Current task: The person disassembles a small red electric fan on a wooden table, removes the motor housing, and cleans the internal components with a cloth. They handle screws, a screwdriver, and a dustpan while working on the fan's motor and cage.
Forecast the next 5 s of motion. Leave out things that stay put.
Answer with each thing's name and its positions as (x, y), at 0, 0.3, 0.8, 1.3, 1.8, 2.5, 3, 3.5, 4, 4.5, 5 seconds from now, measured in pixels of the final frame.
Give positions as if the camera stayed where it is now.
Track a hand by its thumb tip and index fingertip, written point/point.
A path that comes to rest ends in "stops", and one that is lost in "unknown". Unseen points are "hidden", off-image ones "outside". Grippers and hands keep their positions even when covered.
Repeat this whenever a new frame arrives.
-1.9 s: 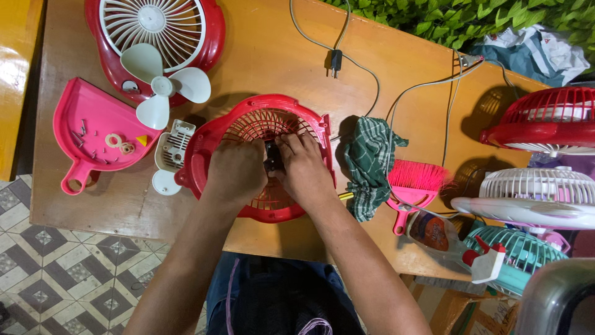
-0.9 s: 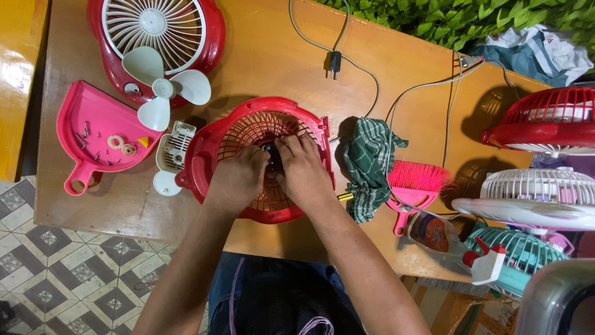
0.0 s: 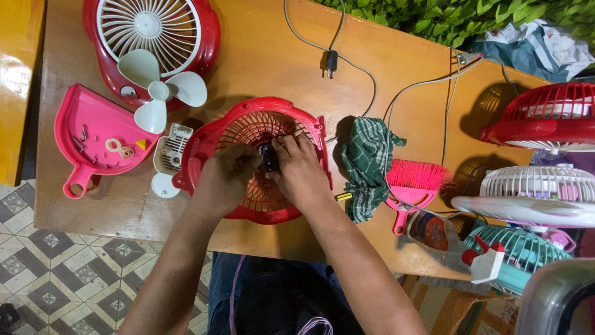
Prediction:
small metal fan motor: (271, 157) (265, 158) (258, 156) (252, 155) (253, 157) (252, 156) (253, 158) (252, 157) (252, 159) (259, 154) (261, 153)
left hand: (256, 160)/(257, 155) (200, 193)/(202, 194) (203, 218)/(200, 207) (215, 208)/(197, 208) (242, 166)/(251, 140) (244, 168)/(250, 142) (247, 176)/(250, 161) (248, 174)/(252, 158) (253, 172)/(254, 151) (252, 171)/(251, 166) (253, 172)/(253, 165)
right hand: (271, 179)/(275, 139) (262, 176)/(270, 140) (262, 165)/(265, 159) (260, 163)/(262, 156) (267, 165)/(264, 152) (262, 168)/(260, 151) (265, 171)/(267, 153) (263, 163)/(266, 153) (268, 166)/(267, 156) (263, 162)/(272, 153) (265, 161)/(272, 154)

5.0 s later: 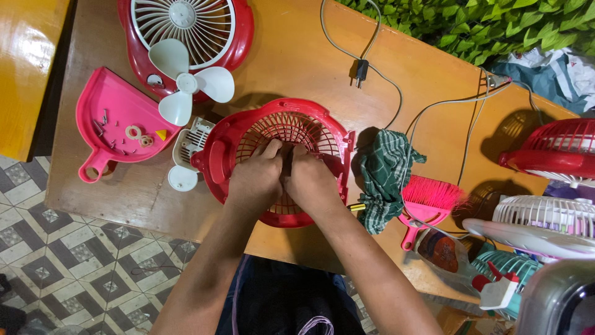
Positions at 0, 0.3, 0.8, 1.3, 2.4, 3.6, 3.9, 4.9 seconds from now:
small metal fan motor: (287, 159) (297, 161) (307, 162) (314, 159) (299, 169) (275, 165) stops
left hand: (275, 177)/(276, 169) (280, 175)/(286, 144) (282, 173)/(283, 167) (290, 164)/(287, 163) (186, 206)/(190, 206) (212, 202)/(208, 198) stops
right hand: (288, 167)/(295, 160) (297, 182)/(304, 175) (334, 223)/(334, 218) (324, 214)/(318, 219) (315, 205)/(322, 201) (284, 184)/(276, 173) (290, 175)/(289, 168) (281, 156)/(283, 152)

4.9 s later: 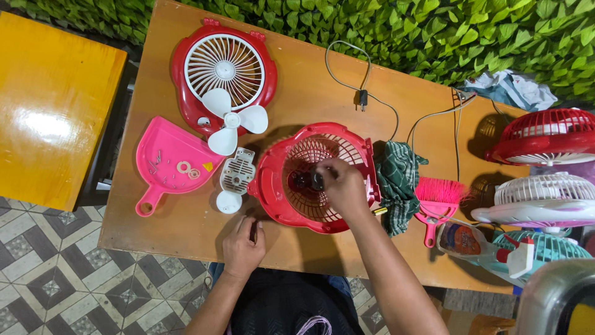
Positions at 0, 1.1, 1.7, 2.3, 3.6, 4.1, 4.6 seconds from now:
small metal fan motor: (321, 178) (323, 180) (322, 179) (319, 179) (320, 177) (329, 178) (336, 177)
left hand: (260, 223)/(255, 220) (277, 213)/(283, 219) (278, 214)/(283, 222) (280, 215)/(283, 224) (306, 191)/(309, 182) (311, 191)/(320, 172) (311, 187)/(314, 179)
right hand: (321, 169)/(322, 165) (387, 166)/(390, 163) (324, 185)/(327, 175) (323, 183)/(329, 180) (324, 185)/(326, 175) (368, 203)/(374, 196) (354, 203)/(354, 187)

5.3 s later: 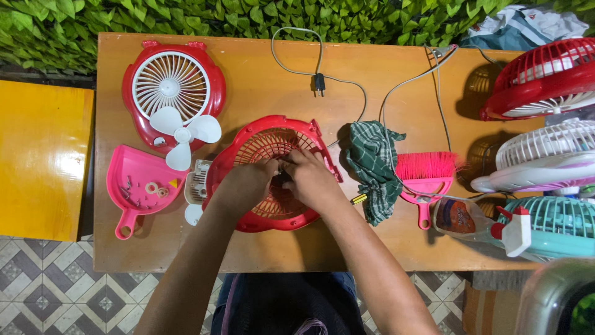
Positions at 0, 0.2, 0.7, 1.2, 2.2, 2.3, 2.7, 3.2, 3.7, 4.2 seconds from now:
left hand: (269, 176)/(268, 174) (271, 172)/(272, 168) (275, 169)/(271, 169) (254, 172)/(260, 170) (200, 225)/(207, 217) (189, 238)/(196, 228) (125, 239)/(136, 242) (170, 266)/(157, 250) (234, 239)/(229, 229) (241, 218)/(250, 223)
right hand: (286, 188)/(281, 165) (286, 190)/(281, 167) (287, 188)/(280, 167) (285, 191)/(281, 167) (280, 193)/(278, 166) (281, 193)/(279, 165) (279, 186)/(279, 168) (278, 171)/(279, 173) (282, 177)/(279, 190) (282, 186)/(288, 193)

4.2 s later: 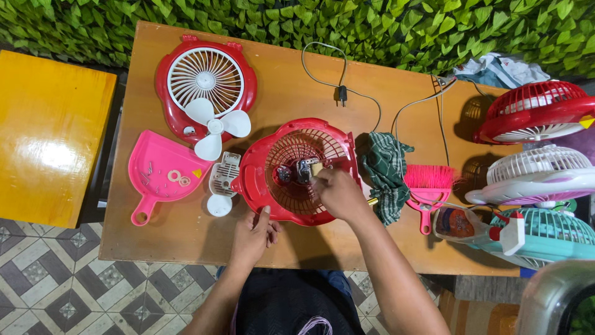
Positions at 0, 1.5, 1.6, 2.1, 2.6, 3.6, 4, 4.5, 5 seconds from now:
left hand: (267, 208)/(273, 214) (173, 261)/(165, 243) (179, 261)/(167, 233) (290, 223)/(287, 202) (290, 188)/(292, 184) (306, 184)/(298, 166) (296, 184)/(303, 169) (299, 181)/(310, 162) (297, 177)/(303, 169)
right hand: (313, 179)/(317, 186) (305, 175)/(309, 165) (304, 174)/(308, 166) (305, 176)/(309, 171) (309, 181)/(312, 167) (348, 181)/(352, 174) (352, 204)/(360, 197) (339, 215)/(336, 204) (332, 217)/(329, 200)

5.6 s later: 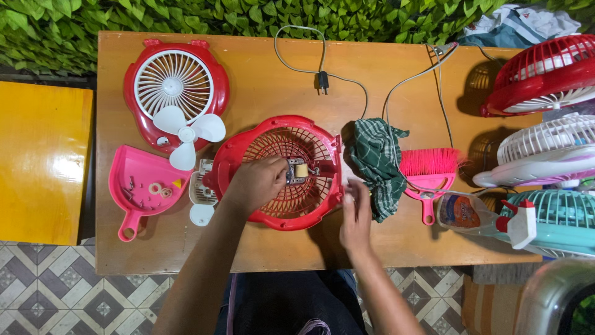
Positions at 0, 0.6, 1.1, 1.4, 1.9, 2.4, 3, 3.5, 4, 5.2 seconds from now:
small metal fan motor: (296, 171) (295, 172) (292, 172) (292, 171) (283, 171) (288, 174) (291, 174) (287, 175) (290, 174) (297, 172)
left hand: (282, 174)/(277, 174) (286, 170)/(287, 168) (283, 176)/(277, 170) (286, 170)/(284, 169) (295, 184)/(292, 184) (282, 194)/(280, 188) (287, 166)/(282, 165) (270, 189)/(264, 189) (278, 154)/(273, 154) (307, 171)/(304, 170)
right hand: (346, 195)/(349, 182) (328, 186)/(336, 163) (327, 185)/(334, 164) stops

